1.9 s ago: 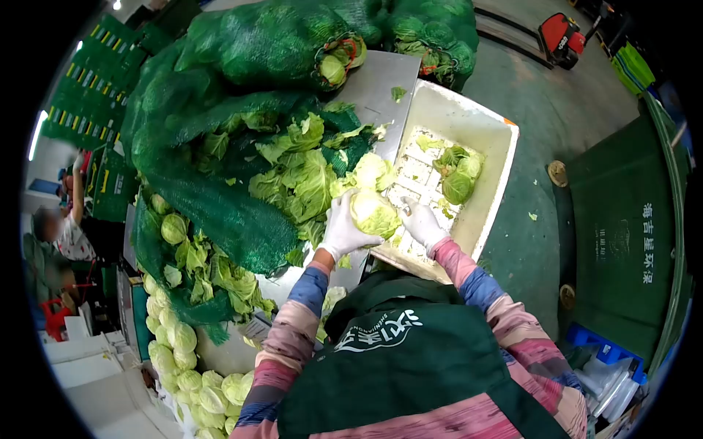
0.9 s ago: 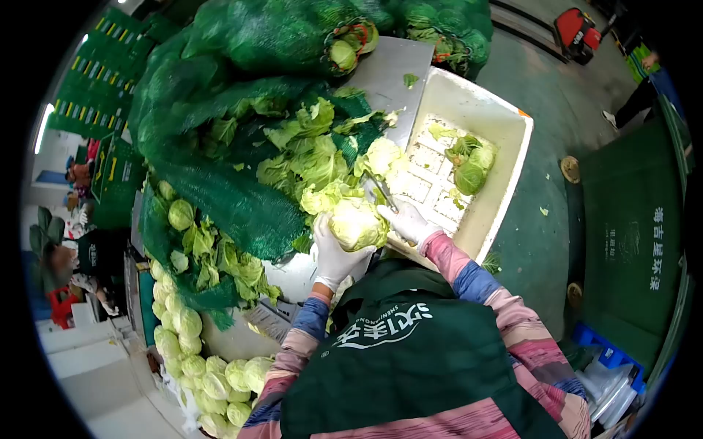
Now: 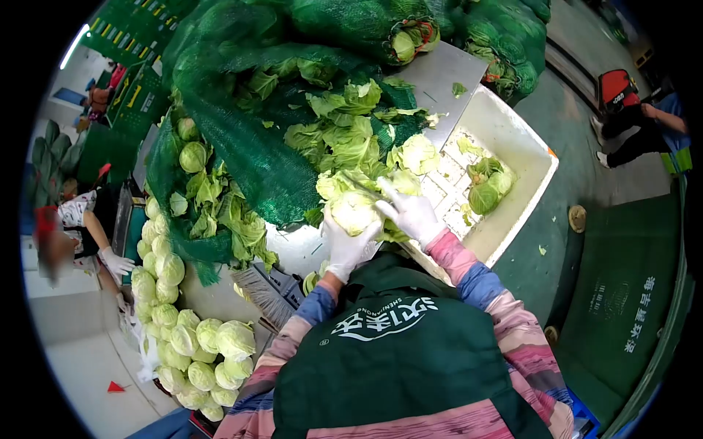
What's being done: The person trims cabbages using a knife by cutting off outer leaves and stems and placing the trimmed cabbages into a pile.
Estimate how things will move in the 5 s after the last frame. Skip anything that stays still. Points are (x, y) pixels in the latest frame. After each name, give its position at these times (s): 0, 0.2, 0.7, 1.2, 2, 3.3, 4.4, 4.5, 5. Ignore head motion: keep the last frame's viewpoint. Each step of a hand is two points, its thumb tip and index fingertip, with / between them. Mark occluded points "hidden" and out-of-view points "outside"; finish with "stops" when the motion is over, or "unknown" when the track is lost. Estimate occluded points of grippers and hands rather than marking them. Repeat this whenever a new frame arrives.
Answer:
small knife: (360, 185) (344, 203) (381, 163) (372, 174) (372, 195) (358, 185) hidden hidden (350, 196)
pale green cabbage: (354, 213) (357, 213) (357, 214) (348, 219) (341, 234) (359, 195) (341, 201) (339, 200) (326, 198)
left hand: (375, 226)/(332, 202) (380, 224)/(340, 200) (378, 235)/(327, 204) (360, 240)/(326, 202) (344, 236)/(321, 217) (379, 213)/(343, 174) (349, 218)/(323, 189) (341, 214)/(323, 191) (300, 210)/(332, 195)
right hand: (376, 208)/(376, 182) (367, 212)/(358, 186) (386, 171)/(390, 162) (377, 195)/(391, 176) (369, 224)/(393, 175) (370, 200)/(376, 169) (429, 170)/(438, 160) (416, 172)/(435, 155) (357, 208)/(360, 190)

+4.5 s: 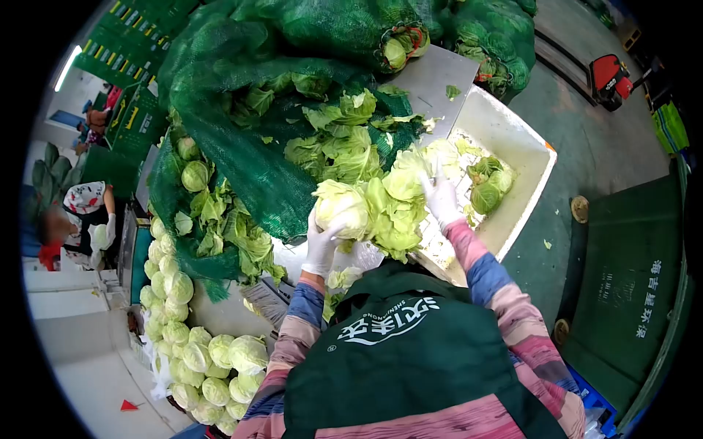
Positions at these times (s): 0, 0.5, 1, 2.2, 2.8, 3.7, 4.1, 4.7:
small knife: hidden (353, 207) (358, 219) hidden hidden hidden (401, 195) (418, 188)
pale green cabbage: (343, 211) (330, 210) (297, 225) hidden hidden hidden hidden hidden
small round green cabbage: (194, 176) (194, 176) (194, 176) (177, 179) (181, 187) (373, 199) (360, 207) (358, 198)
left hand: (345, 225)/(326, 203) (305, 223)/(336, 207) (287, 234)/(316, 214) (185, 188)/(186, 194) (197, 187)/(186, 188) (388, 222)/(358, 176) (372, 226)/(335, 194) (372, 211)/(337, 185)
right hand: (416, 178)/(434, 160) (361, 219)/(363, 200) (374, 233)/(381, 205) (363, 226)/(367, 226) (368, 224)/(371, 223) (394, 182)/(407, 177) (412, 201)/(415, 188) (394, 206)/(396, 205)

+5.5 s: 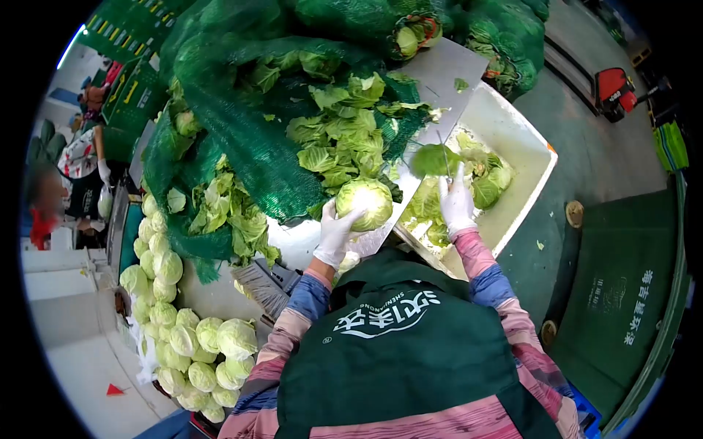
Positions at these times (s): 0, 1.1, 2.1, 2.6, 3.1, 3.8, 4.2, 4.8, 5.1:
small knife: (446, 167) (383, 189) (390, 175) (412, 188) (385, 181) (382, 188) (392, 184) (407, 177) (393, 178)
small round green cabbage: (365, 204) (386, 196) (377, 203) (382, 203) (386, 193) (386, 195) (393, 199) (387, 202) (384, 201)
left hand: (361, 208)/(344, 196) (396, 204)/(379, 177) (382, 215)/(360, 187) (388, 225)/(362, 193) (398, 213)/(368, 175) (401, 219)/(376, 181) (400, 224)/(373, 180) (387, 232)/(358, 194) (388, 222)/(367, 181)
right hand: (433, 180)/(447, 163) (396, 200)/(399, 171) (399, 185)/(408, 172) (403, 192)/(415, 178) (396, 201)/(408, 180) (395, 203)/(396, 174) (416, 183)/(415, 170) (397, 187)/(403, 177) (401, 191)/(405, 178)

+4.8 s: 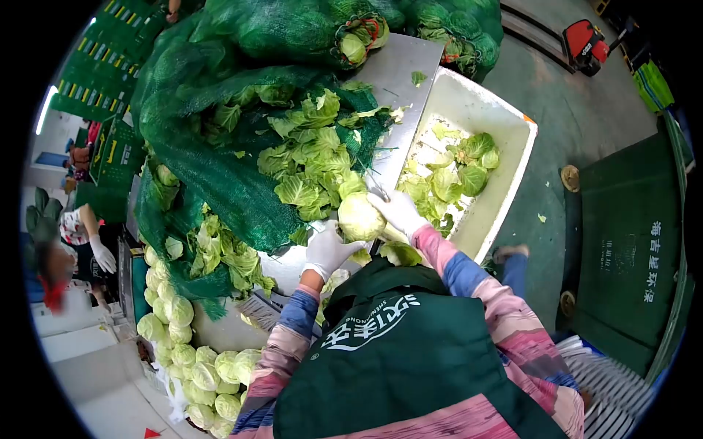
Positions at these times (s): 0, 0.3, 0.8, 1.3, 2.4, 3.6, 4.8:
small knife: (377, 187) (362, 191) (364, 201) (348, 209) hidden (350, 205) hidden
left hand: (365, 246)/(332, 215) (365, 236)/(337, 200) (372, 231)/(337, 203) (368, 237)/(337, 205) (361, 240)/(349, 193) (369, 241)/(340, 206) (376, 238)/(346, 206)
right hand: (367, 200)/(374, 187) (371, 203)/(374, 188) (374, 208)/(379, 192) (366, 220)/(361, 192) (374, 202)/(376, 196) (366, 221)/(369, 194) (386, 199)/(389, 189)

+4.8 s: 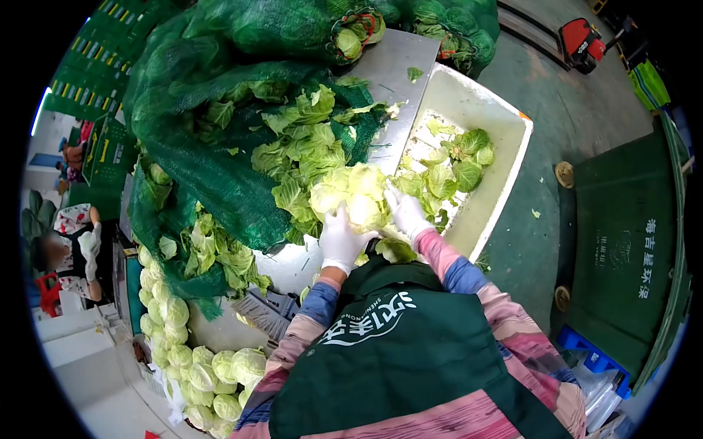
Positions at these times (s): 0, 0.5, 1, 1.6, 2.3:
small knife: hidden (368, 176) (364, 181) (359, 187) (353, 185)
small round green cabbage: (364, 207) (344, 215) (339, 204) (355, 207) (359, 202)
left hand: (372, 235)/(342, 203) (347, 229)/(331, 207) (307, 214)/(332, 195) (372, 226)/(337, 197) (376, 223)/(343, 193)
right hand: (382, 196)/(385, 186) (362, 194)/(370, 182) (353, 194)/(362, 163) (370, 202)/(375, 188) (377, 190)/(379, 178)

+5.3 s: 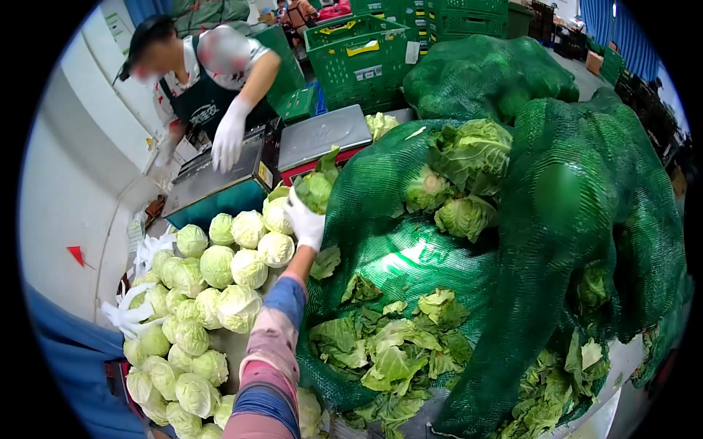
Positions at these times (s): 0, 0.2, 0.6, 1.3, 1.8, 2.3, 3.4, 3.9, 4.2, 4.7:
small knife: hidden hidden hidden hidden (575, 438) (571, 432) outside outside outside outside
leafy green cabbage: hidden hidden (384, 341) outside outside outside outside outside outside outside

